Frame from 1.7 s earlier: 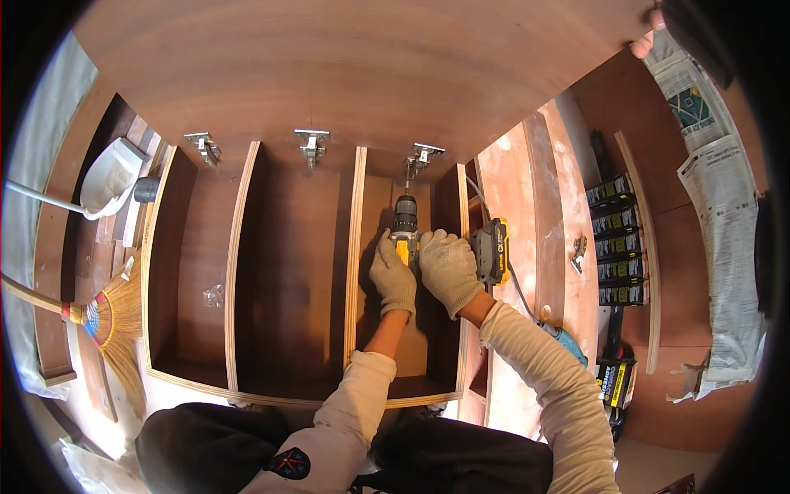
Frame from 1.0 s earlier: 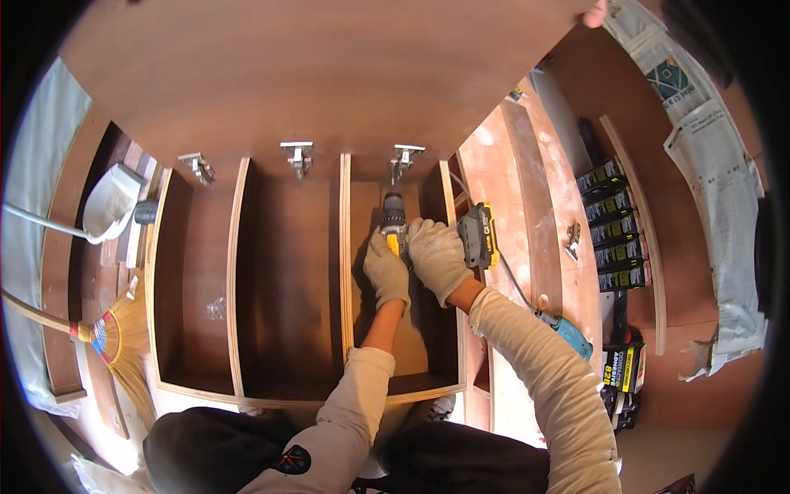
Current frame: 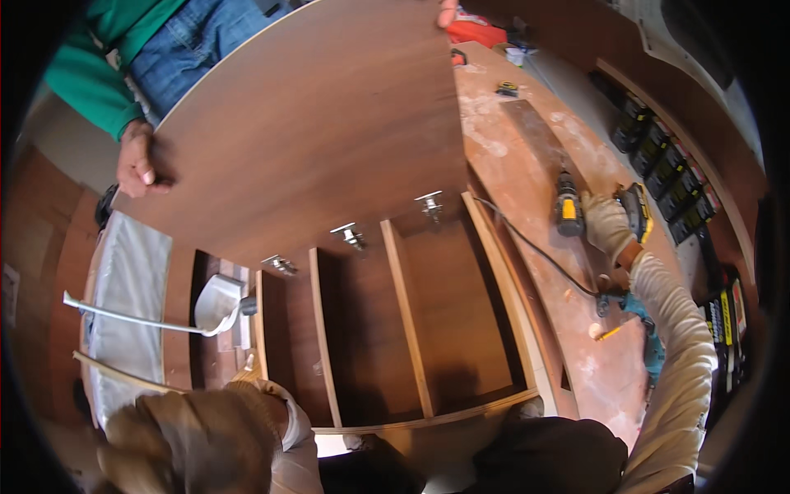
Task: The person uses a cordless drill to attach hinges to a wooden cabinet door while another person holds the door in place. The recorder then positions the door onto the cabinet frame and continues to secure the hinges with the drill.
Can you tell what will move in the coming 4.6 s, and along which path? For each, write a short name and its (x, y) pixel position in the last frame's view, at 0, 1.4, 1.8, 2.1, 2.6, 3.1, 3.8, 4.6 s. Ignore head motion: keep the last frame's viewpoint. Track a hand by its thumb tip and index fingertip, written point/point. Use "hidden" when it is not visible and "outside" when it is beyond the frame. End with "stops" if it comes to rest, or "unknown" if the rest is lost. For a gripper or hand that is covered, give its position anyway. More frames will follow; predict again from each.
yellow and black cordless drill: (585, 215) (572, 233) stops
wooden cabinet door with hinges: (315, 130) (298, 250) (282, 239) (262, 218) (272, 169) (278, 163) (279, 159) (307, 137)
left hand: outside/(128, 489) (201, 316)/(140, 323) (180, 290)/(104, 301) (176, 261)/(99, 274) (169, 200)/(110, 191) (175, 188)/(129, 195) (190, 207)/(137, 198) (334, 256)/(332, 252)
right hand: (593, 213)/(590, 202) (620, 207)/(532, 231) (603, 97)/(536, 140) (548, 26)/(505, 82) (471, 33)/(495, 47) (460, 21)/(475, 22) (457, 24)/(464, 32) (456, 27)/(468, 40)

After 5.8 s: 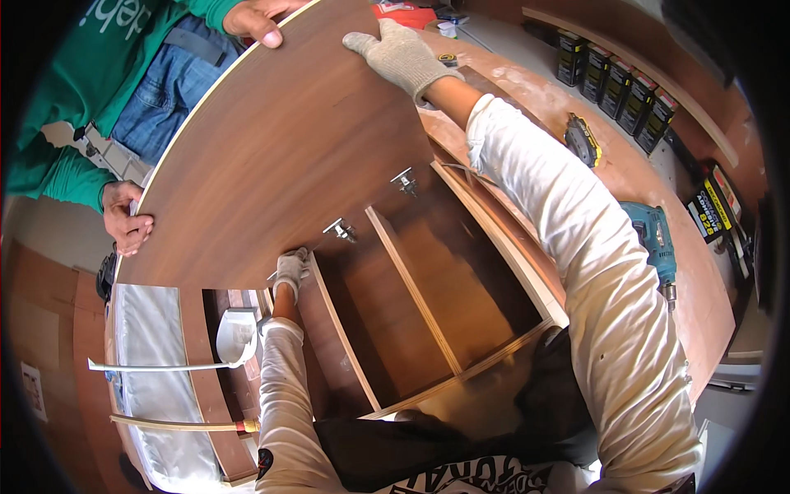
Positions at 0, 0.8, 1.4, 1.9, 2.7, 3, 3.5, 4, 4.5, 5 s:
wooden cabinet door with hinges: (286, 154) (280, 148) (278, 149) (273, 152) (275, 154) (274, 153) (273, 157) (268, 155) (271, 160) (291, 130)
left hand: (305, 244)/(308, 250) (298, 243)/(302, 253) (298, 242)/(301, 251) (301, 245)/(304, 250) (237, 200)/(238, 198) (208, 204)/(196, 188) (216, 205)/(196, 186) (216, 202)/(187, 189) (188, 174)/(154, 172) (187, 124)/(159, 116)
right hand: (347, 39)/(381, 35) (350, 26)/(375, 12) (381, 4)/(375, 15) outside/(357, 12) (345, 3)/(354, 7) (337, 9)/(349, 9) (357, 52)/(367, 41) (485, 165)/(484, 160) (435, 182)/(434, 175) (498, 129)/(500, 122)

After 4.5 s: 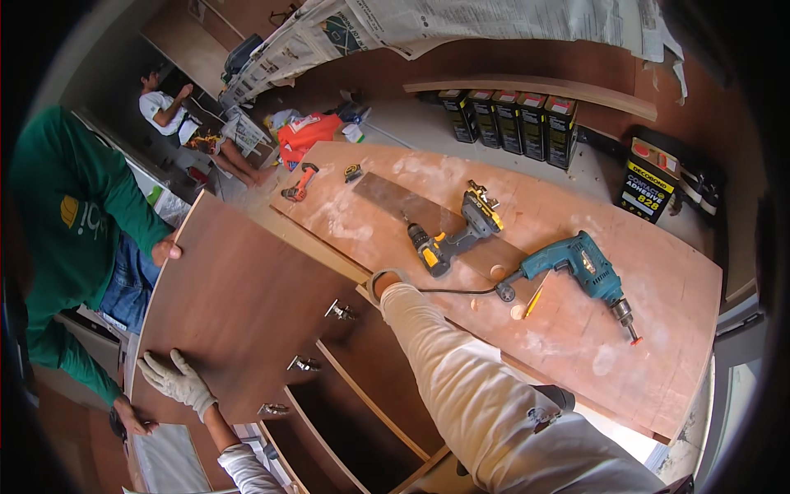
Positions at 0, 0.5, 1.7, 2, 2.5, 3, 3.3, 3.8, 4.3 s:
yellow and black cordless drill: (457, 240) (457, 240) (437, 345) (429, 350) (404, 361) (401, 358) (404, 352) (389, 343) (385, 342)
wooden cabinet door with hinges: (232, 315) (240, 286) (238, 317) (238, 317) (238, 317) (231, 315) (233, 309) (233, 296) (232, 294)
left hand: (169, 348)/(144, 349) (155, 311)/(133, 306) (401, 345)/(420, 336) (412, 355)/(416, 345) (395, 361)/(388, 358) (239, 345)/(207, 352) (240, 354)/(213, 341) (248, 362)/(220, 343) (246, 362)/(218, 344)
right hand: (375, 293)/(374, 286) (409, 229)/(411, 220) (447, 341)/(424, 325) (439, 345)/(415, 328) (417, 350)/(399, 340) (415, 343)/(402, 338) (416, 339)/(408, 335) (406, 333)/(402, 328) (400, 329)/(397, 324)

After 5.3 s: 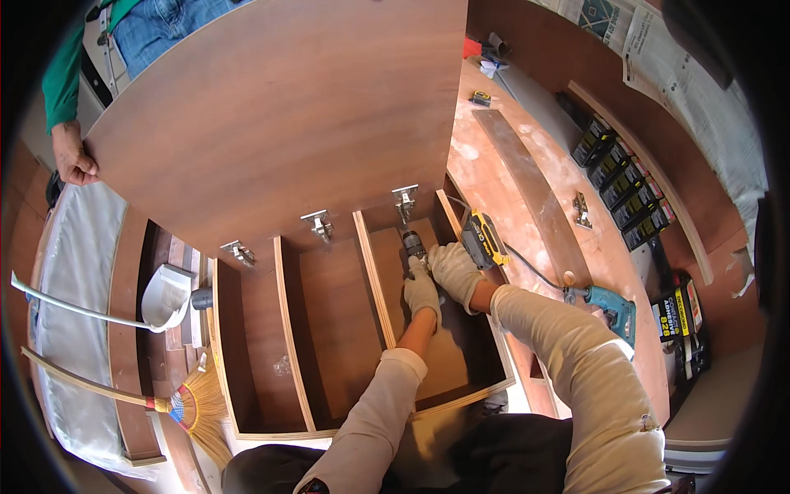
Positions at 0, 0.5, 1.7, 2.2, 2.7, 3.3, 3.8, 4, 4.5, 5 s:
yellow and black cordless drill: (434, 257) (437, 257) (448, 263) (449, 266) (448, 267) (449, 265) (448, 265) (447, 266) (447, 267) (453, 261)
left hand: (411, 255)/(417, 275) (407, 254)/(429, 269) (420, 264)/(432, 256) (419, 267)/(430, 259) (419, 267)/(432, 257) (419, 267)/(431, 257) (416, 260)/(422, 261) (415, 261)/(421, 261) (419, 267)/(427, 266) (423, 257)/(432, 258)
right hand: (441, 261)/(442, 256) (444, 265)/(447, 258) (459, 265)/(451, 249) (458, 267)/(450, 252) (457, 264)/(450, 253) (454, 265)/(450, 255) (451, 273)/(449, 258) (451, 272)/(450, 258) (453, 274)/(450, 262) (460, 266)/(455, 254)

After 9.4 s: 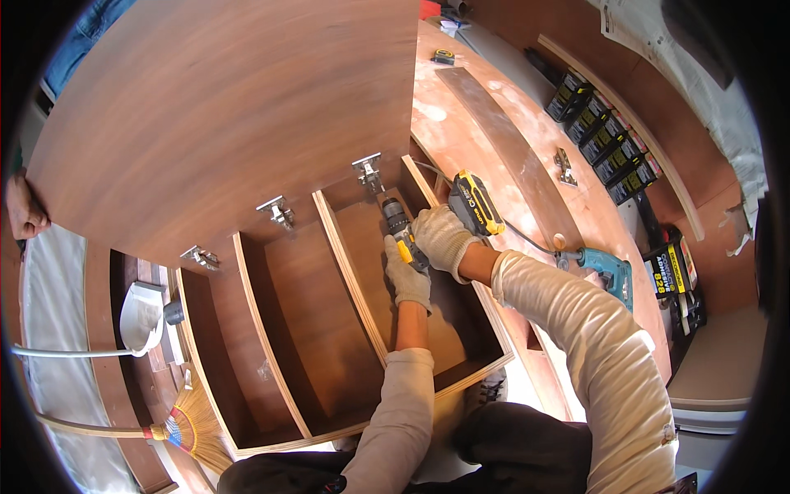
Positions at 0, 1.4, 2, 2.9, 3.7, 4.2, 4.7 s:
yellow and black cordless drill: (421, 235) (422, 262) (344, 277) (329, 281) (341, 276) (327, 278) (331, 277)
left hand: (385, 237)/(401, 233) (385, 262)/(396, 261) (305, 290)/(316, 284) (301, 297)/(315, 288) (314, 283)/(321, 274) (290, 287)/(306, 272) (301, 287)/(314, 276)
right hand: (435, 241)/(431, 229) (442, 270)/(434, 252) (358, 285)/(344, 269) (338, 295)/(325, 275) (344, 286)/(332, 261) (335, 285)/(326, 264) (337, 281)/(327, 266)

